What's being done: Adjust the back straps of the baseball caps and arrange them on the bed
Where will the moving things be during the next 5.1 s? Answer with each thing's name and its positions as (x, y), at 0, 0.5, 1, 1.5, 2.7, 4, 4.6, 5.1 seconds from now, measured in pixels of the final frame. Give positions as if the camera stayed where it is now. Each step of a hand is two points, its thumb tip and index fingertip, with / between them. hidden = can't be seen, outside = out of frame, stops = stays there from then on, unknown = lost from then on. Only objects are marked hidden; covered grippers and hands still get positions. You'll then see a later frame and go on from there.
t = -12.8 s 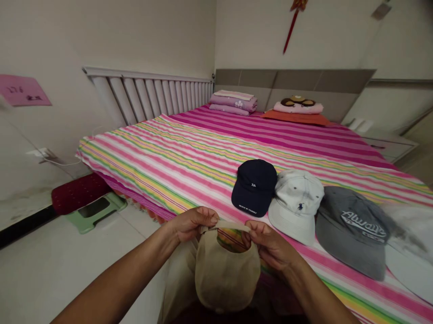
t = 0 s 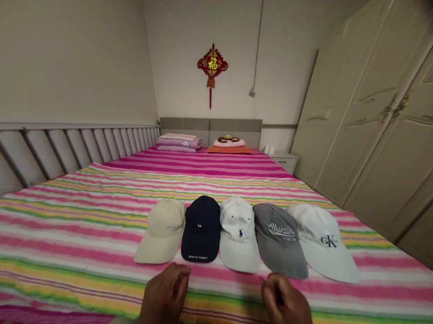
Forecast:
beige baseball cap: (162, 231) (162, 231) (162, 231) (160, 234) outside (214, 322) (129, 249) (146, 235)
left hand: (189, 276)/(190, 275) (188, 259)/(187, 235) (142, 262)/(135, 258) (151, 284)/(147, 267) (201, 294)/(208, 286) (188, 314)/(195, 309) (101, 266)/(101, 254) (119, 244)/(120, 243)
right hand: (262, 283)/(263, 291) (279, 268)/(308, 248) unknown

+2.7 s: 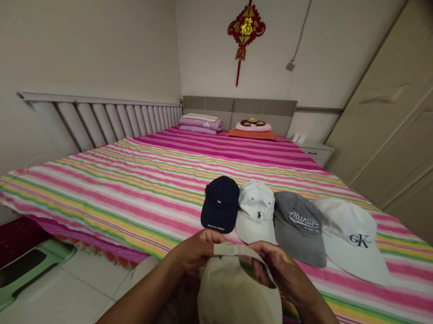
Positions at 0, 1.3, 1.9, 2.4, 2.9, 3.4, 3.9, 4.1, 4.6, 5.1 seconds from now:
beige baseball cap: (239, 286) (234, 276) (159, 209) (172, 201) stops
navy baseball cap: (221, 204) (221, 204) (221, 204) (220, 201) (207, 230) (224, 271) (221, 271) (214, 270) (212, 258) (164, 179)
left hand: (222, 253)/(228, 249) (207, 266)/(213, 264) (138, 217)/(139, 208) (151, 204)/(151, 204) (189, 202)/(197, 205) (226, 245)/(226, 239) (213, 227)/(211, 231) (206, 214)/(201, 220) (186, 262)/(187, 258) (151, 175)/(153, 171)
right hand: (276, 257)/(249, 258) (246, 247)/(239, 238) (236, 226)/(232, 234) (228, 224)/(230, 228) (230, 269)/(223, 258) (245, 241)/(239, 245) (253, 232)/(249, 241) (242, 255)/(237, 257) (236, 223)/(237, 228) (258, 248)/(254, 254)

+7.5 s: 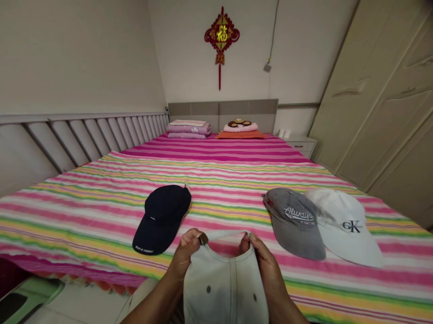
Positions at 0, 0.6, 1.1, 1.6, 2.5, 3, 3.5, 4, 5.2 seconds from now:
white polo-logo baseball cap: (225, 283) (220, 283) (223, 281) (196, 241) (161, 207) (159, 213) stops
gray 'Always' baseball cap: (295, 221) (295, 221) (295, 221) (295, 221) (290, 217) (264, 228) (233, 263) (246, 293) (250, 309)
left hand: (199, 238)/(198, 241) (190, 249)/(192, 258) (199, 262)/(206, 264) (171, 222)/(168, 215) (155, 199)/(155, 197) (202, 225)/(214, 243) (213, 236)/(217, 229) (233, 257)/(239, 250) (246, 262)/(244, 271)
right hand: (250, 234)/(251, 238) (245, 227)/(248, 243) (233, 237)/(236, 227) (259, 231)/(253, 224) (300, 244)/(307, 240) (285, 249)/(283, 243) (264, 286)/(254, 276) (252, 249)/(243, 246) (261, 253)/(257, 263)

